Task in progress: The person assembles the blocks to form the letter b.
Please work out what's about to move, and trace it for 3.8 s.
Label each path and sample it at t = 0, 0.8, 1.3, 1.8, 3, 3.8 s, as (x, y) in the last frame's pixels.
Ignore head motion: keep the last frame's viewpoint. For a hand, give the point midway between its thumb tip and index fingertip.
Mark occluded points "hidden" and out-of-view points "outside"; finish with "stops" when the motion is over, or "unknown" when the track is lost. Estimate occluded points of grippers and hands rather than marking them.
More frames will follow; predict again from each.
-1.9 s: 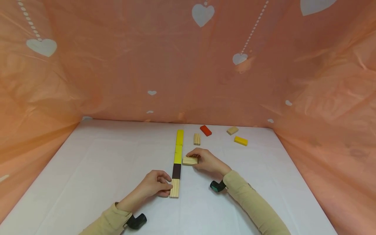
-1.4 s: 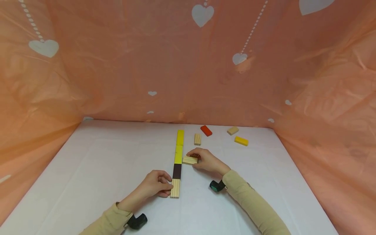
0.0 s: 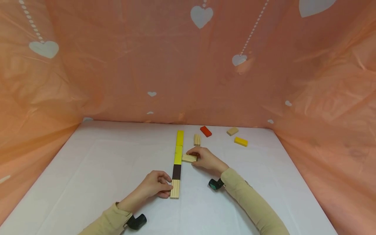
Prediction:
right hand: (186, 159) (190, 152) (194, 141) stops

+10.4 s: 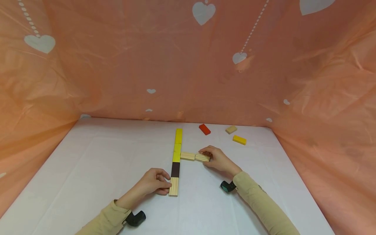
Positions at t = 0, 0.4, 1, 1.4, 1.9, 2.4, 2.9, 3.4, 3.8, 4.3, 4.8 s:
red block: (204, 129) (204, 129) (204, 129) (204, 129) (204, 129) (204, 129) (205, 132) (206, 132) (210, 133) (217, 142) (218, 163)
right hand: (198, 158) (199, 157) (206, 140) (208, 133) (205, 130) (203, 130) (203, 132) (202, 133) (205, 134) (212, 143) (212, 163)

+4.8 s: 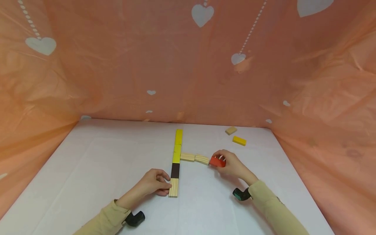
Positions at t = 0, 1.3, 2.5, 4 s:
red block: (217, 162) (214, 171) stops
right hand: (212, 163) (210, 170) (207, 172) (229, 143)

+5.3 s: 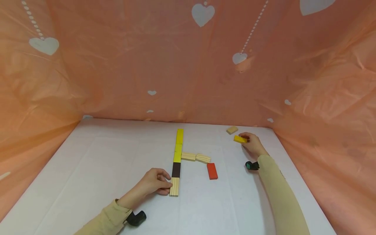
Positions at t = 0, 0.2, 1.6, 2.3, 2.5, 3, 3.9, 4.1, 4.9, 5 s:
yellow block: (240, 140) (240, 139) (208, 167) (193, 185) (191, 186) (188, 189) stops
right hand: (239, 140) (239, 140) (206, 167) (190, 185) (187, 187) (186, 188) stops

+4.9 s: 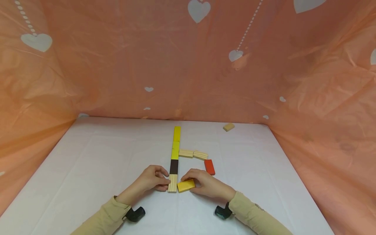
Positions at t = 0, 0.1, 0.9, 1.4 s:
right hand: (183, 186) (184, 186) (222, 139) (231, 131)

